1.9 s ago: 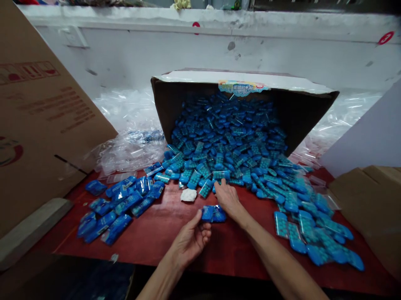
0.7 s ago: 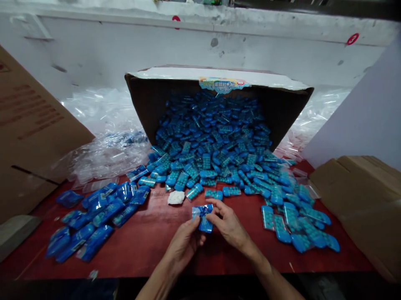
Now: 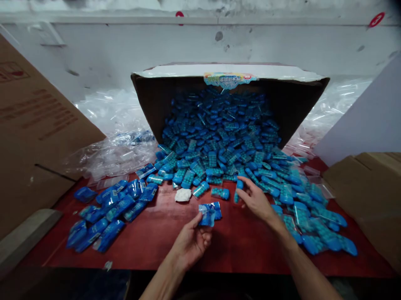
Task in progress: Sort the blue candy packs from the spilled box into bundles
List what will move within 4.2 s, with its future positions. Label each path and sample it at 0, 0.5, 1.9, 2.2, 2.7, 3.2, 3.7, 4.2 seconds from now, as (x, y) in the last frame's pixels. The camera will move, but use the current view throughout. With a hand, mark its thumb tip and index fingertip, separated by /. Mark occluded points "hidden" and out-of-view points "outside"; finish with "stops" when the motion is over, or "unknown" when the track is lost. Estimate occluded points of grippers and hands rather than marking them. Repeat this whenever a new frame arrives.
teal candy blister pack: (239, 191) (225, 212) (211, 222) (211, 226) (212, 229) (214, 228) (213, 226) hidden
left hand: (203, 213)/(206, 220) (205, 213)/(209, 221) (205, 214)/(210, 213) (205, 218)/(212, 216) (209, 218)/(219, 221) (213, 222)/(220, 219) (213, 226)/(222, 223) (151, 202)/(160, 197)
right hand: (237, 190)/(235, 179) (233, 215)/(231, 197) (215, 230)/(218, 217) (217, 232)/(215, 205) (219, 238)/(214, 205) (222, 239)/(215, 209) (220, 235)/(214, 211) (215, 209)/(212, 205)

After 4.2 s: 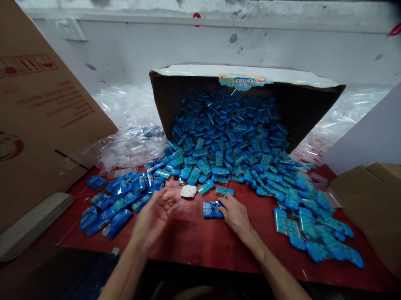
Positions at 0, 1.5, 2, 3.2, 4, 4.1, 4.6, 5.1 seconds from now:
blue printed wrapper: (212, 210) (213, 207) (213, 207) (215, 209) (219, 215) (219, 218) (221, 215) (217, 209)
teal candy blister pack: (225, 192) (225, 192) (225, 192) (227, 185) (240, 196) stops
left hand: (160, 193)/(169, 190) (196, 204)/(197, 196) (214, 209)/(213, 208) (205, 204)/(206, 211) (213, 209)/(214, 219) (216, 210)/(215, 220) (217, 213)/(216, 222) (211, 209)/(213, 216)
right hand: (220, 206)/(217, 202) (225, 207)/(223, 212) (223, 209)/(219, 210) (227, 192)/(227, 179) (232, 206)/(232, 191) (227, 210)/(224, 195) (228, 208)/(225, 196) (229, 212)/(227, 198)

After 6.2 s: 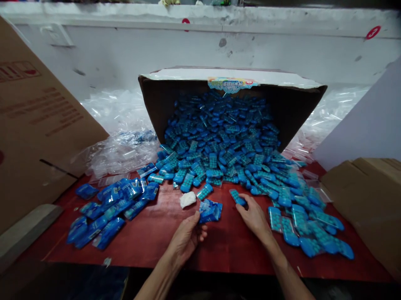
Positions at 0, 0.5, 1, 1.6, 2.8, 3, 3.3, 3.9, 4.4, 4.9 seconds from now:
teal candy blister pack: (237, 197) (239, 197) (229, 218) (227, 224) (224, 224) (224, 224) (226, 226) (228, 226) (213, 261) (235, 220)
right hand: (239, 206)/(237, 196) (240, 202)/(241, 200) (235, 216)/(229, 211) (231, 221)/(226, 216) (230, 221)/(224, 216) (232, 221)/(224, 216) (232, 220)/(226, 215) (235, 223)/(228, 218) (220, 253)/(213, 221) (243, 219)/(238, 212)

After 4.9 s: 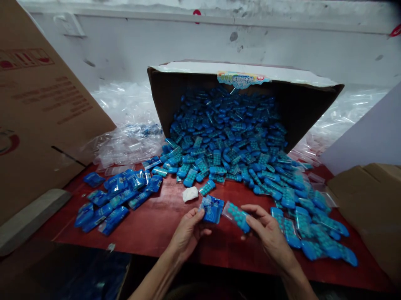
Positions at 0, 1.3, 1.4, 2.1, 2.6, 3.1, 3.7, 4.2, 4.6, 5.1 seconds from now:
teal candy blister pack: (237, 217) (229, 226) (229, 228) (217, 224) (215, 218) (211, 213) (212, 215) stops
left hand: (206, 211)/(203, 215) (205, 212)/(202, 216) (206, 213)/(202, 217) (211, 213)/(216, 213) (211, 214)/(218, 213) (209, 212)/(218, 212) (207, 212)/(217, 219) (205, 208)/(208, 214) (203, 207)/(205, 207) (201, 206)/(200, 214)
right hand: (246, 217)/(241, 210) (236, 224)/(231, 220) (236, 225)/(231, 222) (223, 233)/(220, 205) (221, 225)/(218, 207) (217, 223)/(216, 206) (217, 228)/(216, 207) (219, 218)/(221, 204) (221, 218)/(224, 204) (223, 219)/(224, 211)

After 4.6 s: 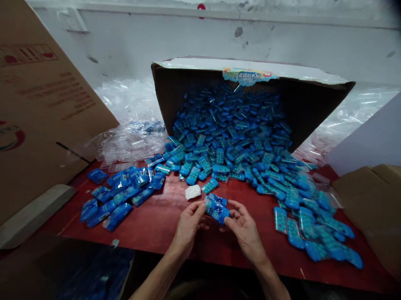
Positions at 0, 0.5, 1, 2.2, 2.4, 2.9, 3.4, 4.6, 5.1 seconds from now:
left hand: (206, 205)/(208, 205) (204, 204)/(203, 211) (204, 200)/(205, 212) (211, 206)/(215, 214) (214, 210)/(217, 214) (217, 213)/(220, 218) (218, 215)/(223, 223) (135, 187)/(145, 187) (192, 199)/(193, 190)
right hand: (225, 217)/(228, 203) (226, 218)/(227, 209) (224, 220)/(225, 212) (223, 219)/(226, 213) (222, 222)/(226, 213) (223, 223)/(226, 211) (224, 221)/(225, 210) (197, 202)/(193, 197) (222, 194)/(217, 192)

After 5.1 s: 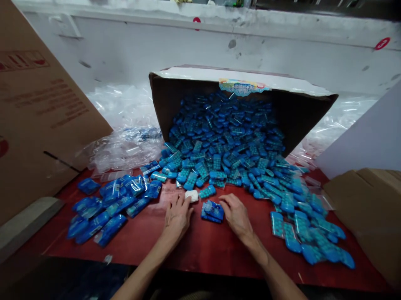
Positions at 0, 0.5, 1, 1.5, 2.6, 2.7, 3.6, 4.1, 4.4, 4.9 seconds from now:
blue printed wrapper: (212, 211) (211, 209) (211, 211) (211, 209) (224, 224) (224, 224) (211, 217) (215, 226) (216, 218) (212, 211)
teal candy blister pack: (277, 224) (277, 224) (277, 224) (277, 224) (277, 224) (277, 224) (234, 209) (239, 210) (234, 207) (237, 203)
left hand: (190, 208)/(191, 198) (201, 211)/(200, 202) (209, 206)/(210, 207) (213, 204)/(211, 207) (224, 221)/(220, 225) (222, 220)/(218, 226) (205, 217)/(207, 223) (211, 220)/(207, 229) (208, 211)/(209, 220) (204, 209)/(206, 216)
right hand: (220, 201)/(216, 200) (219, 207)/(216, 209) (217, 208)/(213, 203) (218, 206)/(216, 209) (265, 207)/(274, 197) (261, 206)/(267, 195) (238, 217)/(235, 203) (215, 219)/(214, 206) (227, 213)/(227, 197) (243, 200)/(240, 190)

